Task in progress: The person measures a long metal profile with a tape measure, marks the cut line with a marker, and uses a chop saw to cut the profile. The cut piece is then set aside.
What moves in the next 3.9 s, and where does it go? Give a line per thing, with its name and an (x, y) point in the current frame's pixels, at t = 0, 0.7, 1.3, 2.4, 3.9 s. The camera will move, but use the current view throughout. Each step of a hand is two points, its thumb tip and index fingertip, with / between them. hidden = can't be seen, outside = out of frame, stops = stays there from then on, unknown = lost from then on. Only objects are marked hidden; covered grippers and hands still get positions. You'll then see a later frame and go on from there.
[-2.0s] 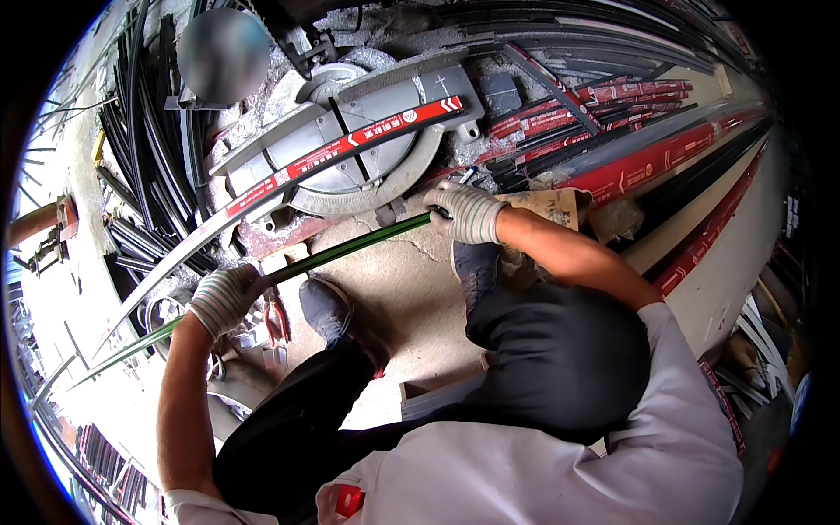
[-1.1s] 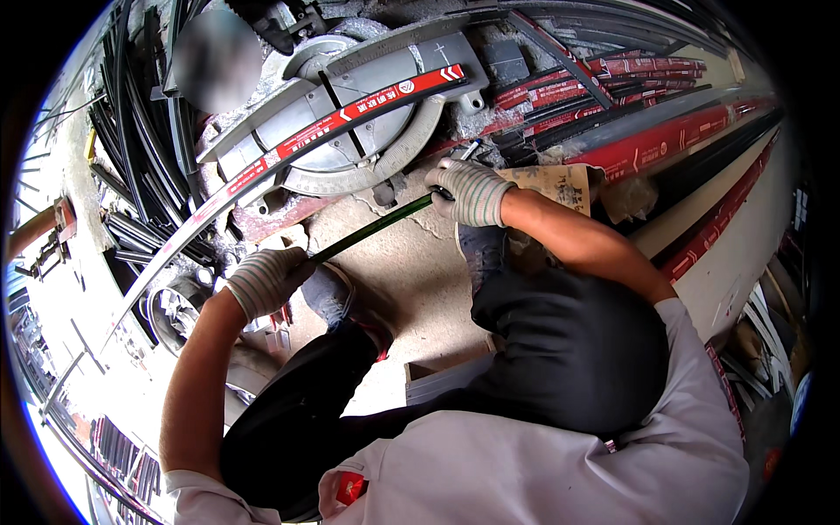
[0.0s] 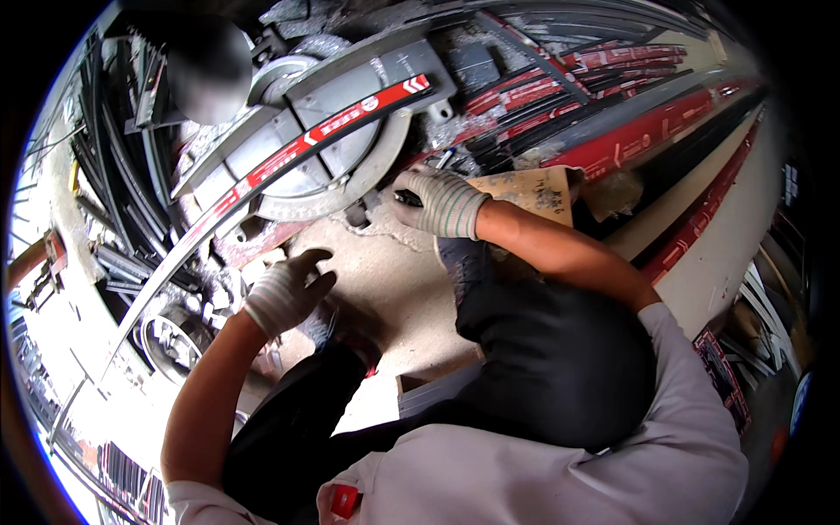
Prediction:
long metal profile with red label film: (230, 201) (230, 201) (230, 201) (230, 201) (219, 215)
tape measure with green blade: (409, 198) (518, 45) (493, 47) hidden hidden
left hand: (330, 279)/(328, 257) (298, 295)/(292, 280) (294, 295)/(288, 282) (288, 294)/(282, 279) (215, 232)/(197, 195)
right hand: (396, 209)/(399, 191) (502, 44)/(523, 36) (492, 49)/(485, 39) (492, 41)/(484, 33) (456, 101)/(455, 96)

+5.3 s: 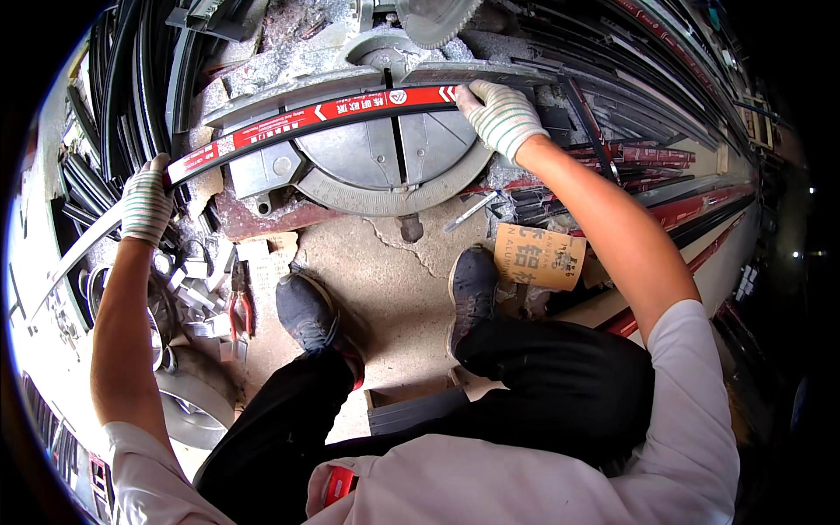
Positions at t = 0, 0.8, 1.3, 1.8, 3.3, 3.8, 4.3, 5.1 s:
long metal profile with red label film: (217, 151) (219, 139) (216, 140) (225, 135) stops
chop saw head with blue handle: (436, 18) (436, 18) (436, 18) (436, 18) (436, 18) (454, 14) (538, 4) (485, 133)
left hand: (166, 185)/(166, 156) (154, 174)/(158, 143) (153, 177)/(156, 142) (216, 151)/(209, 134) (215, 142)/(213, 139) (215, 138)/(217, 136) (216, 139)/(216, 138) (209, 142)/(213, 139)
right hand: (459, 88)/(471, 98) (449, 85)/(459, 94) (445, 85)/(458, 94) (442, 85)/(450, 91) (534, 43)/(530, 50) unknown

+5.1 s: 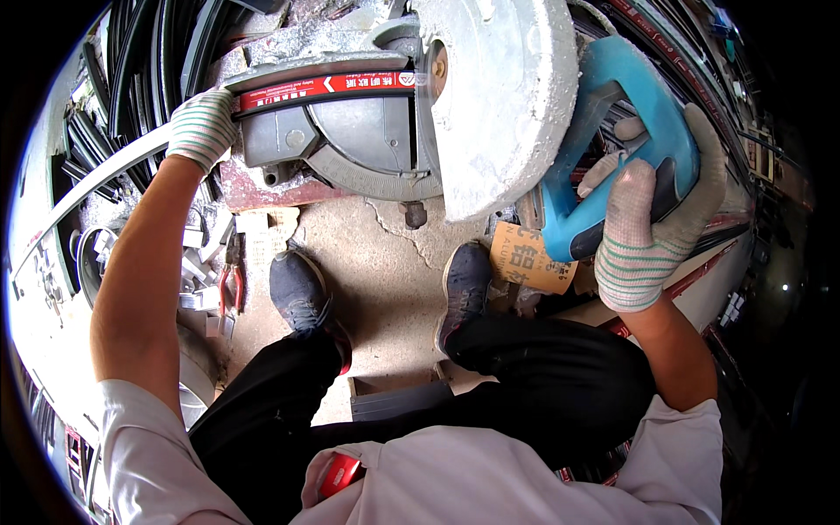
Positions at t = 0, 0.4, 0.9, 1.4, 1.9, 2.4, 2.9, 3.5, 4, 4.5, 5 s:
chop saw head with blue handle: (538, 112) (495, 135) (509, 117) (524, 117) (521, 113) (618, 127) (635, 109) (599, 107) (607, 111) (593, 137) (594, 132)
right hand: (615, 161)/(687, 108) (616, 166)/(687, 107) (637, 159)/(687, 102) (638, 158)/(685, 101) (626, 163)/(690, 104) (645, 140)/(689, 91) (635, 153)/(690, 104) stops

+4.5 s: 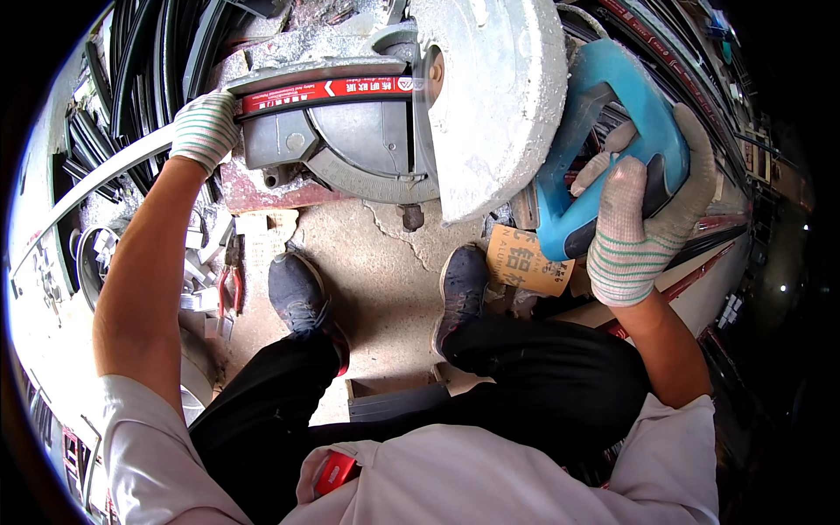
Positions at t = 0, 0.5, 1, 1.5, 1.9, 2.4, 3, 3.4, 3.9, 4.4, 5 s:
chop saw head with blue handle: (529, 110) (529, 111) (527, 111) (528, 112) (529, 112) (534, 110) (539, 111) (535, 112) (548, 97) (522, 87) (508, 99)
right hand: (622, 157)/(678, 109) (621, 157)/(678, 109) (618, 160)/(676, 108) (620, 161)/(675, 110) (617, 161)/(680, 113) (615, 162)/(676, 113) (616, 164)/(672, 114) (611, 168)/(668, 115) (575, 175)/(653, 127) (550, 190)/(610, 131) (529, 206)/(595, 147)

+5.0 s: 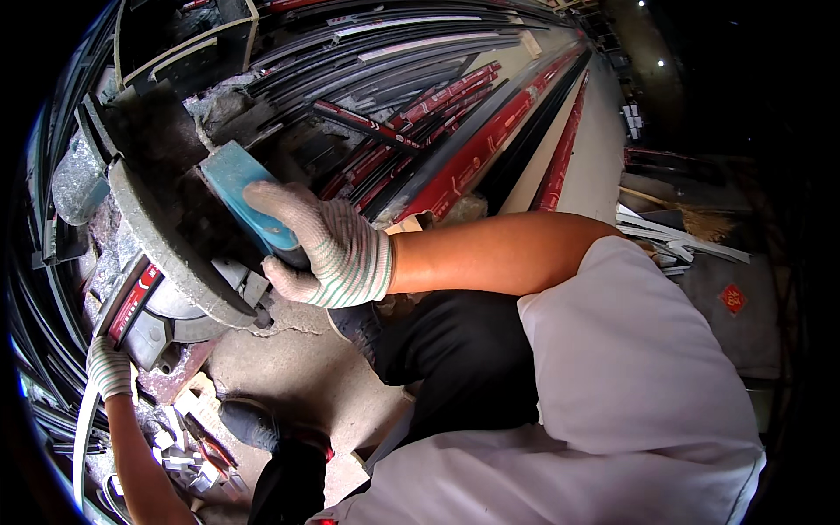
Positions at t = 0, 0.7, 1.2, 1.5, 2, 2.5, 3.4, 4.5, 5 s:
long metal profile with red label film: (118, 327) (119, 326) (130, 357) (131, 387) (168, 433) (174, 441) (171, 437) stops
chop saw head with blue handle: (194, 223) (180, 245) (134, 189) (118, 167) (102, 140) stops
short thin black profile offcut: hidden hidden (198, 217) (198, 217) (198, 217) (198, 217) (201, 216) (199, 232) (226, 222)
left hand: (112, 344)/(110, 337) (117, 339)/(112, 337) (129, 369)/(122, 360) (131, 396)/(122, 387) (161, 440)/(156, 428) (171, 446)/(162, 433) (167, 439)/(160, 427) stops
right hand: (273, 267)/(259, 189) (263, 225)/(247, 135) unknown

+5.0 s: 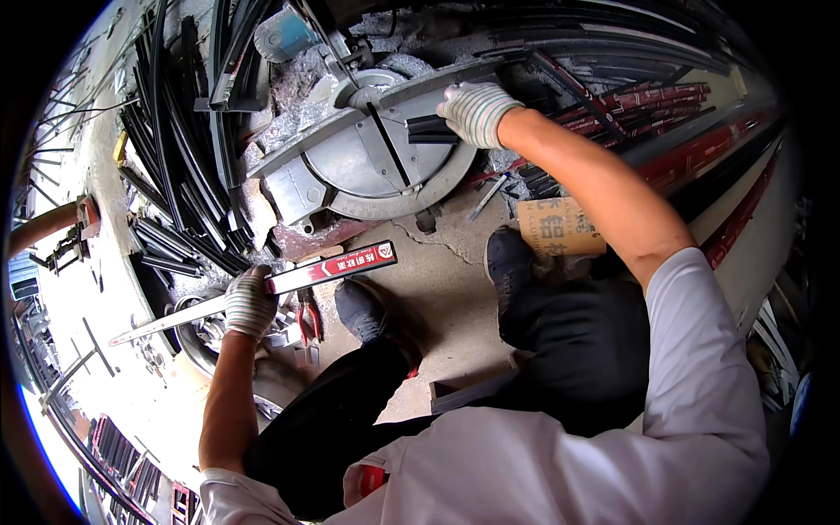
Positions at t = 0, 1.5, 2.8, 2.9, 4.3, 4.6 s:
long metal profile with red label film: (278, 283) (283, 284) (161, 385) (134, 394) (75, 360) (91, 437)
left hand: (270, 283)/(269, 271) (276, 285)/(275, 280) (253, 390)/(235, 370) (225, 431)/(184, 399) outside outside
right hand: (449, 122)/(448, 110) (531, 77)/(529, 85) (379, 413)/(369, 360) (369, 443)/(366, 384) (72, 304)/(82, 237) (169, 487)/(158, 454)

